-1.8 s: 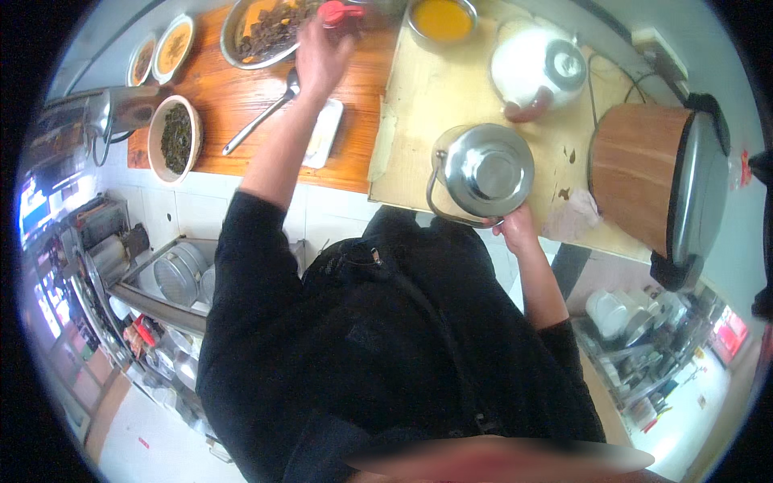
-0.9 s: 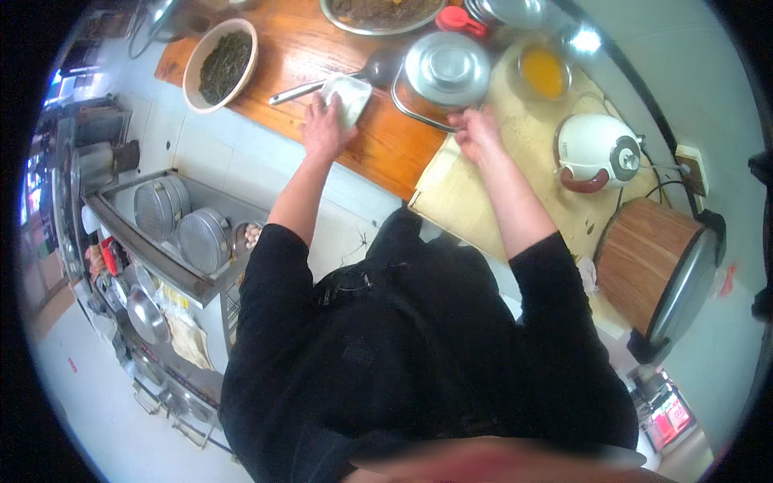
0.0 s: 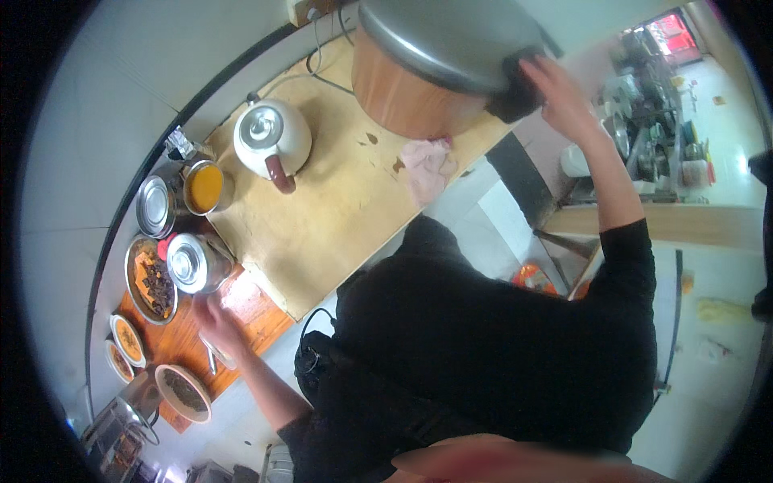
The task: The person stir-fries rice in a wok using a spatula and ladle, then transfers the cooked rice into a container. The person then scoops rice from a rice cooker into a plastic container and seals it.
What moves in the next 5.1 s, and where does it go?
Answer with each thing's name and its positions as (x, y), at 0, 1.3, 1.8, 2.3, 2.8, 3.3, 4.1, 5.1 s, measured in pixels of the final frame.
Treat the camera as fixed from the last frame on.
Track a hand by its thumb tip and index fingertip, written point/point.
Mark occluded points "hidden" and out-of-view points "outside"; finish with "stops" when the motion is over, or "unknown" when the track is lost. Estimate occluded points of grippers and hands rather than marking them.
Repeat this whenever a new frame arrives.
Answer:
hinged rice cooker lid: (449, 34) hidden outside stops
clear round plastic container: hidden hidden hidden hidden hidden hidden (554, 35) outside
left hand: (210, 300)/(199, 294) (369, 279)/(358, 276) (443, 246)/(431, 246) (489, 219)/(476, 222) (493, 195)/(478, 195) (557, 40)/(543, 38) (564, 37)/(559, 22) (554, 38)/(563, 36)

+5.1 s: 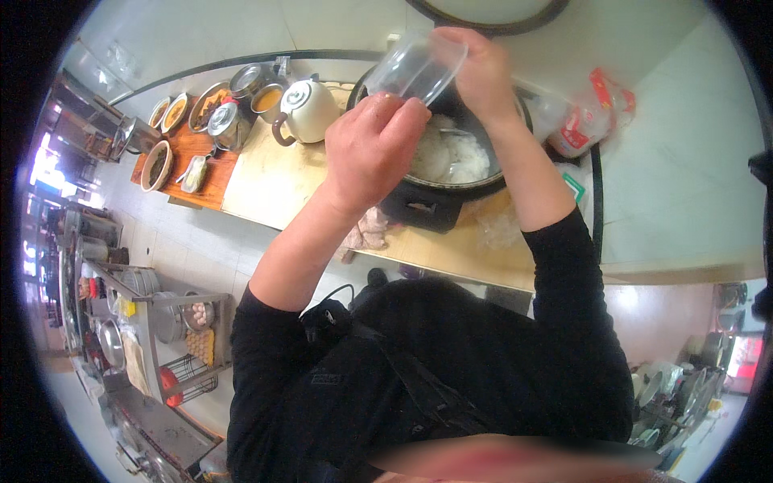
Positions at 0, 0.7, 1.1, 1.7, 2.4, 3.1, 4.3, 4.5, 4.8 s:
clear round plastic container: (417, 70) (381, 65) (377, 70) (355, 70) (283, 191) (325, 257) (332, 267) stops
left hand: (417, 121)/(416, 116) (350, 86)/(336, 85) (317, 65)/(319, 67) (369, 94)/(371, 92) (244, 206)/(260, 196) (304, 270)/(311, 261) (313, 275)/(322, 279) stops
right hand: (436, 46)/(434, 37) (425, 33)/(440, 19) (411, 24)/(419, 33) (366, 31)/(375, 43) (301, 216)/(301, 108) (324, 268)/(320, 223) (339, 282)/(328, 235) stops

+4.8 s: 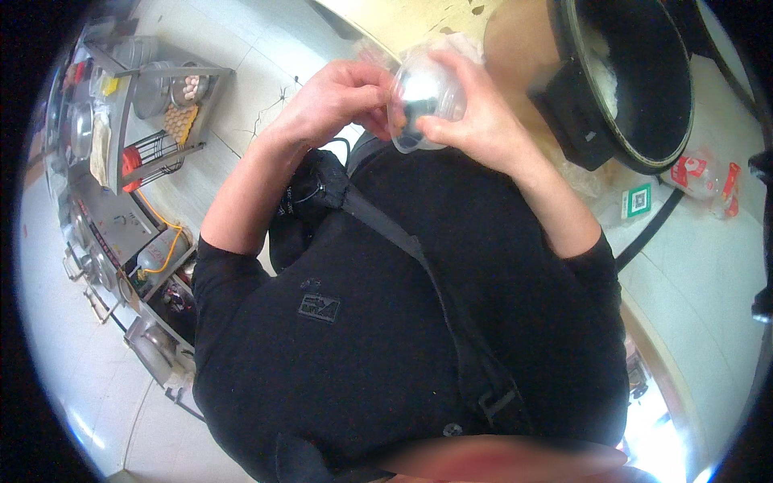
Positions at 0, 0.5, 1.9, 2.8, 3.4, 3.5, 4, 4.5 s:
clear round plastic container: (425, 101) (433, 92) outside outside outside outside (344, 1) (355, 9)
white plastic rice paddle: hidden hidden hidden (601, 95) (605, 58) (599, 63) (584, 76) (560, 64)
left hand: (393, 92)/(399, 106) (391, 73)/(399, 71) outside outside outside outside outside outside
right hand: (424, 123)/(437, 54) (436, 124)/(449, 36) (595, 108)/(600, 102) (624, 94)/(624, 95) (638, 86)/(639, 93) (629, 83)/(630, 89) (593, 64)/(595, 73) (560, 58)/(567, 63)

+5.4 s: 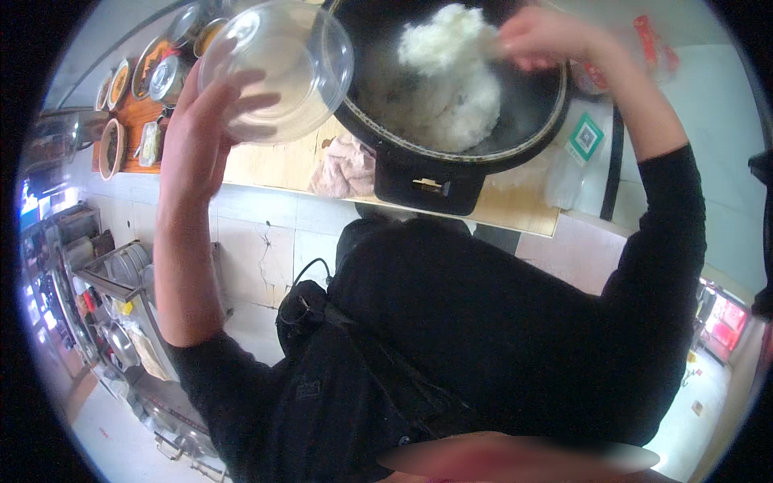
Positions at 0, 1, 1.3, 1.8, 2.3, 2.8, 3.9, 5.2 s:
clear round plastic container: (277, 70) (281, 62) (230, 154) (232, 153) (380, 43) (444, 7) (208, 136) (271, 151)
white plastic rice paddle: (449, 41) (473, 36) (459, 95) (436, 110) outside outside (478, 106) hidden
left hand: (234, 75)/(237, 49) (252, 79)/(239, 45) (176, 166)/(199, 145) (180, 182)/(196, 165) (325, 18)/(342, 23) outside (167, 151)/(182, 129) (395, 235)/(391, 229)
right hand: (506, 50)/(522, 66) (523, 38)/(535, 45) (467, 81)/(472, 77) (453, 93)/(467, 93) (552, 22)/(545, 24) (564, 47)/(547, 9) (626, 141)/(624, 151) (585, 202)/(592, 195)

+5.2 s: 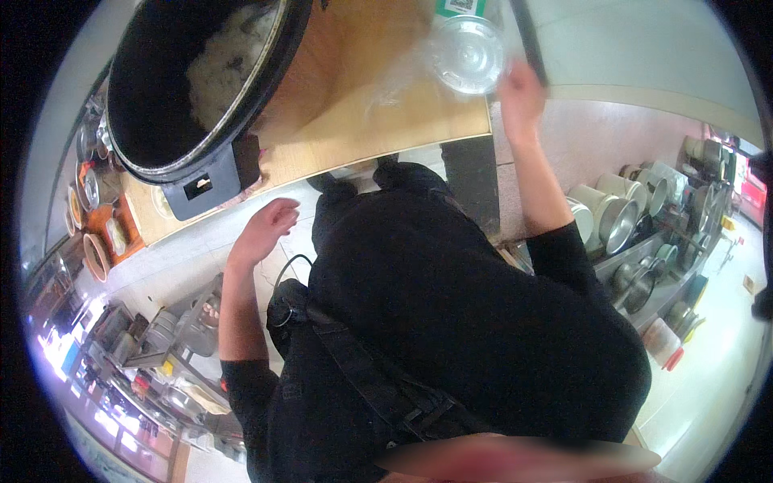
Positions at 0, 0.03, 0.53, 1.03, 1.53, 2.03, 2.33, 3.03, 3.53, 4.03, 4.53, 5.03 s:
clear round plastic lid: (466, 54) (471, 56) (369, 190) (234, 313) (247, 335) (259, 320) (259, 320) (253, 321) (254, 319) stops
left hand: (288, 215)/(290, 209) (298, 213)/(301, 206) (313, 175)/(330, 184) (229, 315)/(241, 313) (231, 328)/(239, 321) (244, 310)/(252, 303) (247, 310)/(255, 304) unknown
right hand: (497, 76)/(506, 64) (502, 78)/(509, 67) (419, 192)/(416, 188) (254, 328)/(235, 298) (247, 340)/(238, 325) (257, 321)/(254, 310) (258, 320)/(262, 315) (256, 319)/(261, 316) (256, 320)/(261, 317) (259, 321)/(263, 315) stops

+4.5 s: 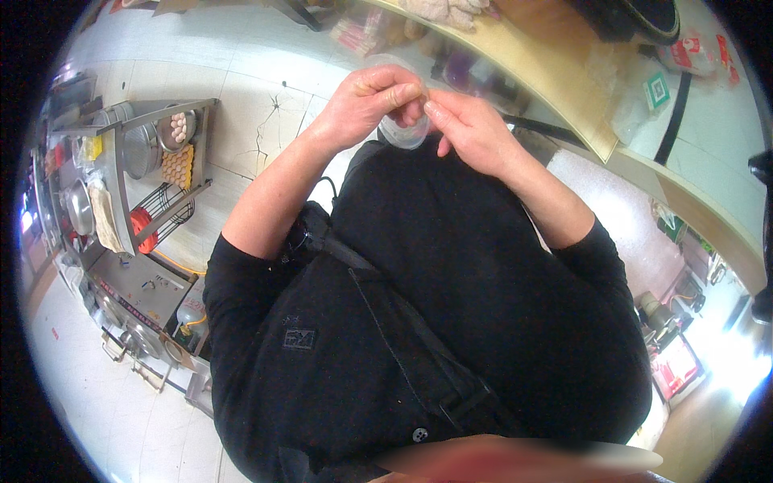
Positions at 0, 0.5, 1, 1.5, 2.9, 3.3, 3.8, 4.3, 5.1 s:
clear round plastic lid: (401, 109) (403, 109) (404, 109) (407, 113) (422, 108) (423, 108) (427, 107) (468, 81) (597, 147)
left hand: (414, 88)/(419, 96) (418, 88)/(424, 96) (425, 94)/(420, 99) (422, 98)/(428, 104) (451, 91)/(451, 98) (451, 91)/(452, 98) (457, 93)/(456, 99) (474, 100)/(474, 103) (592, 113)/(593, 115)
right hand: (429, 104)/(413, 110) (432, 105)/(417, 114) (429, 107)/(417, 118) (435, 110)/(421, 118) (459, 88)/(444, 108) (460, 92)/(446, 111) (460, 92)/(447, 112) (478, 99)/(485, 100) (603, 142)/(602, 145)

